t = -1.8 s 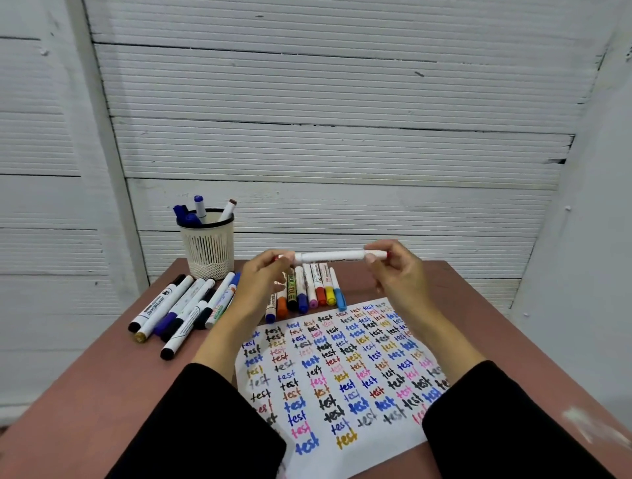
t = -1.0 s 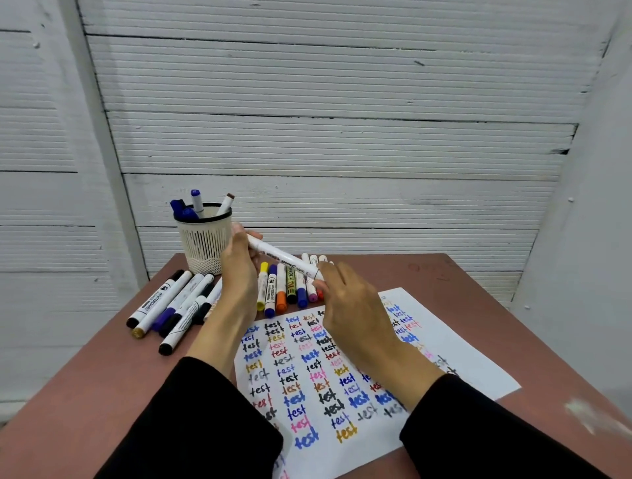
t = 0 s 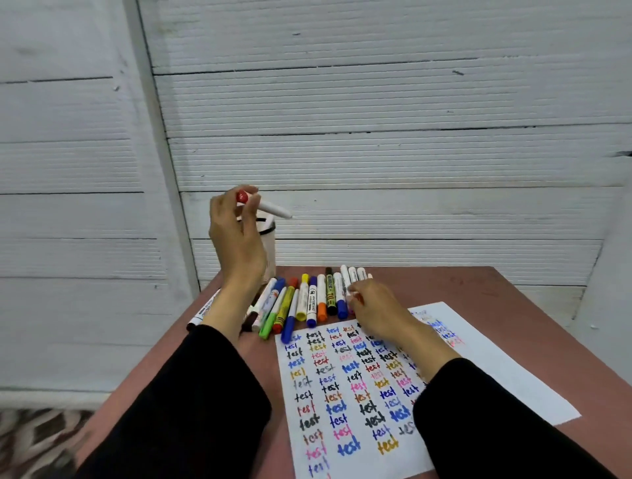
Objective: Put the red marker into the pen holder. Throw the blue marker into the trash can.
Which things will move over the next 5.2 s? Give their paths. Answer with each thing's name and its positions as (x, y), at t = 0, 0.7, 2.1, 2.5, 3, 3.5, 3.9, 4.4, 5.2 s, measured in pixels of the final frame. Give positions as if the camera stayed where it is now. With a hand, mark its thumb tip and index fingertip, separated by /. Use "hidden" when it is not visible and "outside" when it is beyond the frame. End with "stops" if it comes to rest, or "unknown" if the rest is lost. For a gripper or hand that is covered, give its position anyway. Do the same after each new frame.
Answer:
white marker with red end: (265, 205) (257, 217) (245, 224) stops
white marker with light blue cap: hidden hidden (345, 277) (316, 271) (368, 281) (347, 295) (353, 298) (455, 272) (484, 306)
left hand: (252, 192)/(256, 190) (258, 210)/(254, 207) (347, 281)/(350, 277) (319, 257)/(328, 266) (345, 283)/(348, 283) (332, 270)/(329, 292) (335, 270)/(329, 295) (373, 300)/(367, 310) (382, 309)/(377, 320)
right hand: (350, 293)/(349, 296) (351, 298)/(347, 291) (385, 278)/(374, 285) (379, 264)/(387, 275) (404, 260)/(403, 271) (341, 293)/(348, 287) (343, 295)/(351, 293) (449, 281)/(435, 276) (450, 310)/(467, 319)

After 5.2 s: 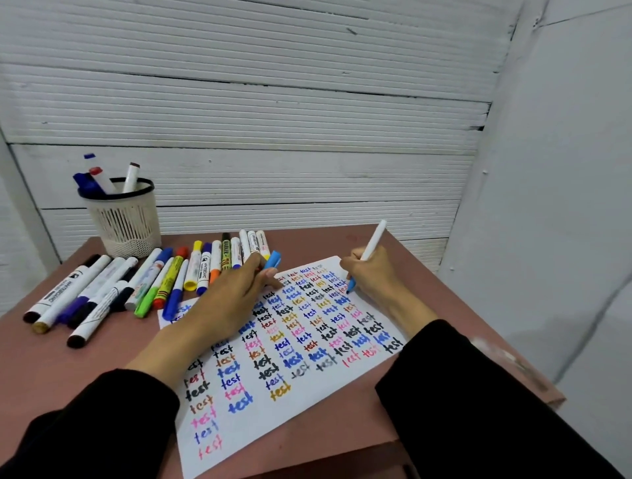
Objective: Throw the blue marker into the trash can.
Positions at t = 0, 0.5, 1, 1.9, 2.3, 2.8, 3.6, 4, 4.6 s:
white marker with light blue cap: (367, 255) (369, 255) (370, 255) (336, 254) (330, 254) (301, 252) (302, 251) (450, 235) (543, 442)
left hand: (275, 267)/(271, 279) (275, 268)/(273, 278) (276, 269)/(273, 276) (278, 277)/(274, 275) (277, 276)/(274, 275) (277, 265)/(279, 268) (275, 260)/(277, 263) (391, 248)/(384, 247) (487, 311)/(476, 328)
right hand: (341, 263)/(355, 269) (345, 261)/(357, 264) (349, 260)/(358, 266) (322, 238)/(303, 254) (322, 249)/(328, 255) (316, 239)/(308, 243) (317, 233)/(318, 240) (455, 210)/(441, 220) (526, 410)/(533, 432)

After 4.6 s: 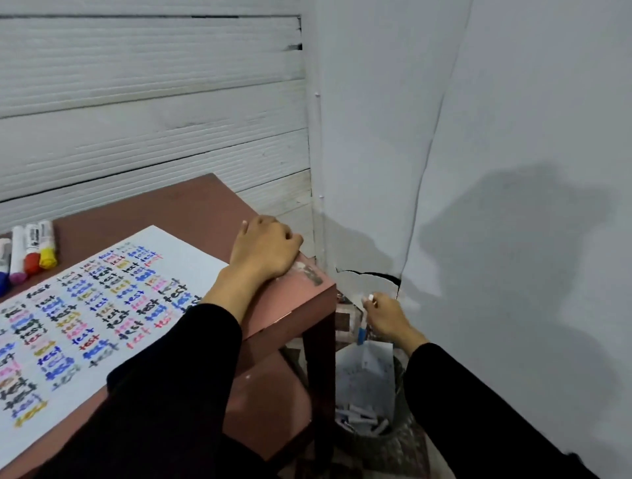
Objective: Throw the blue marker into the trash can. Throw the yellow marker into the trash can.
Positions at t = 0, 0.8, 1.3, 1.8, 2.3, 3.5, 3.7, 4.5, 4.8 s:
white marker with light blue cap: (365, 318) (365, 409) hidden hidden hidden hidden hidden hidden hidden
white marker with yellow cap: (46, 244) (46, 244) (46, 244) (46, 244) (46, 244) (75, 238) (81, 236) (116, 224) (114, 224)
white marker with red cap: (32, 249) (32, 249) (32, 249) (32, 249) (32, 249) (52, 239) (60, 238) (97, 227) (94, 225)
paper sheet with test writing: (74, 316) (74, 316) (74, 316) outside outside stops
left hand: (295, 231)/(290, 249) (288, 222)/(285, 241) (145, 224)/(149, 218) outside outside outside outside outside outside
right hand: (364, 297)/(370, 312) (365, 310)/(358, 314) (243, 204)/(231, 208) (98, 275)/(100, 262) (14, 254)/(21, 250) outside outside outside/(25, 241) outside/(33, 238)

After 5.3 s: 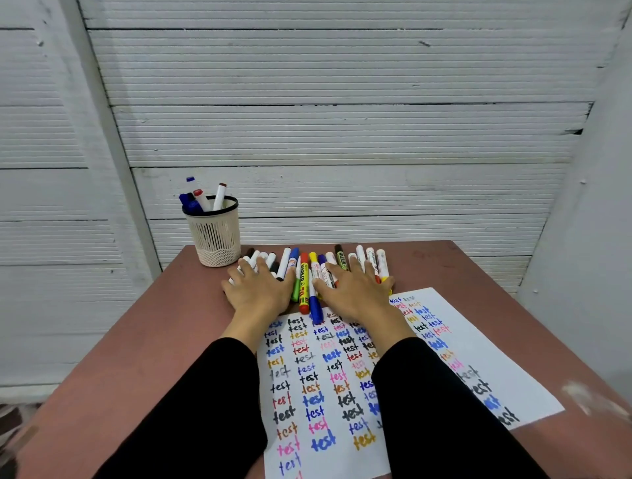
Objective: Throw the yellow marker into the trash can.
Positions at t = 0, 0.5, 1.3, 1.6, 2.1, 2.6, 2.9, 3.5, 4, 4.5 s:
white marker with yellow cap: (383, 267) (382, 261) (376, 256) (376, 256) (378, 265) (386, 264) (391, 265) (398, 259) (340, 246) (357, 279)
left hand: (294, 266)/(258, 256) (321, 315)/(315, 274) (317, 299)/(310, 263) (311, 303)/(306, 261) (302, 302)/(297, 260) (319, 295)/(313, 258) (346, 323)/(342, 268) (349, 316)/(342, 270) (329, 235)/(343, 240) (368, 283)/(360, 265)
right hand: (315, 278)/(329, 259) (322, 299)/(327, 263) (345, 286)/(343, 264) (350, 283)/(349, 259) (368, 285)/(352, 266) (381, 266)/(381, 256) (400, 275)/(406, 275) (417, 270)/(410, 275) (387, 252)/(390, 267) (372, 258)/(372, 273)

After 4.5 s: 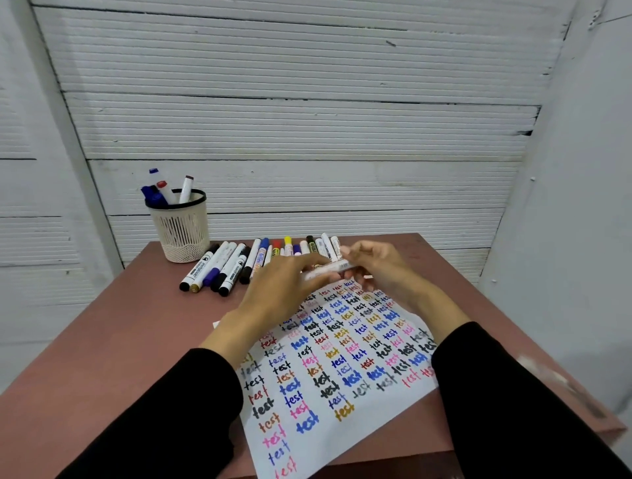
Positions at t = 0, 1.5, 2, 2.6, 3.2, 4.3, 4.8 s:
white marker with yellow cap: (328, 270) (387, 273) (406, 237) (404, 254) (396, 263) (400, 257) (390, 253)
paper sheet with test writing: (341, 352) (341, 352) (327, 346) (320, 343) stops
left hand: (338, 273)/(331, 256) (331, 264)/(318, 278) (334, 289)/(319, 284) (330, 286)/(316, 277) (330, 288)/(318, 280) (332, 288)/(319, 281) (336, 276)/(328, 273)
right hand: (342, 249)/(342, 263) (371, 251)/(370, 253) (384, 240)/(390, 244) (369, 263)/(387, 267) (367, 285)/(378, 280) (365, 263)/(389, 275) (363, 249)/(368, 261)

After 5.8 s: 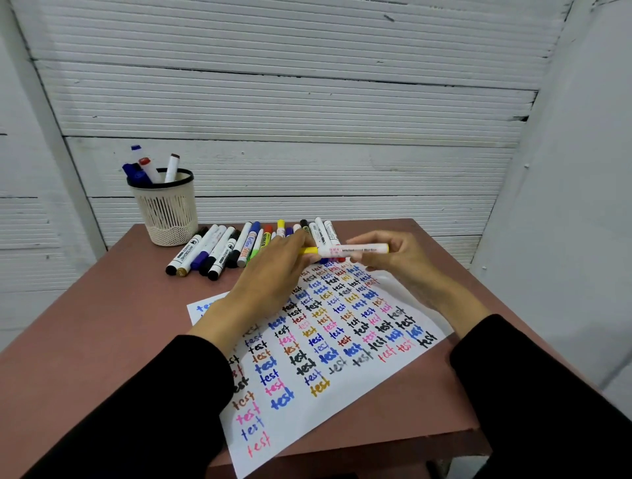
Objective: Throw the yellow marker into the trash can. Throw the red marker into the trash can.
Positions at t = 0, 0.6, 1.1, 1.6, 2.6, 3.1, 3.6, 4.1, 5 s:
white marker with yellow cap: (346, 251) (337, 260) (491, 225) (608, 410) hidden hidden hidden hidden hidden
white marker with red cap: (332, 235) (332, 235) (332, 235) (332, 235) (332, 235) (332, 235) (332, 235) (334, 239) (281, 227)
paper sheet with test writing: (315, 326) (315, 326) (315, 326) (315, 326) (315, 326) (313, 322) (330, 330) (326, 334) (324, 334)
left hand: (319, 250)/(316, 248) (318, 256)/(316, 257) (440, 239)/(434, 236) (567, 325)/(543, 327) (493, 276)/(489, 280) (287, 265)/(292, 250) (304, 293)/(311, 263) (297, 298)/(304, 262) (283, 227)/(289, 210)
right hand: (351, 259)/(348, 246) (345, 254)/(345, 271) (533, 198)/(515, 215) (627, 398)/(623, 414) (569, 308)/(557, 304) (391, 268)/(377, 271) (352, 244)/(356, 257) (333, 254)/(347, 260) (326, 238)/(321, 239)

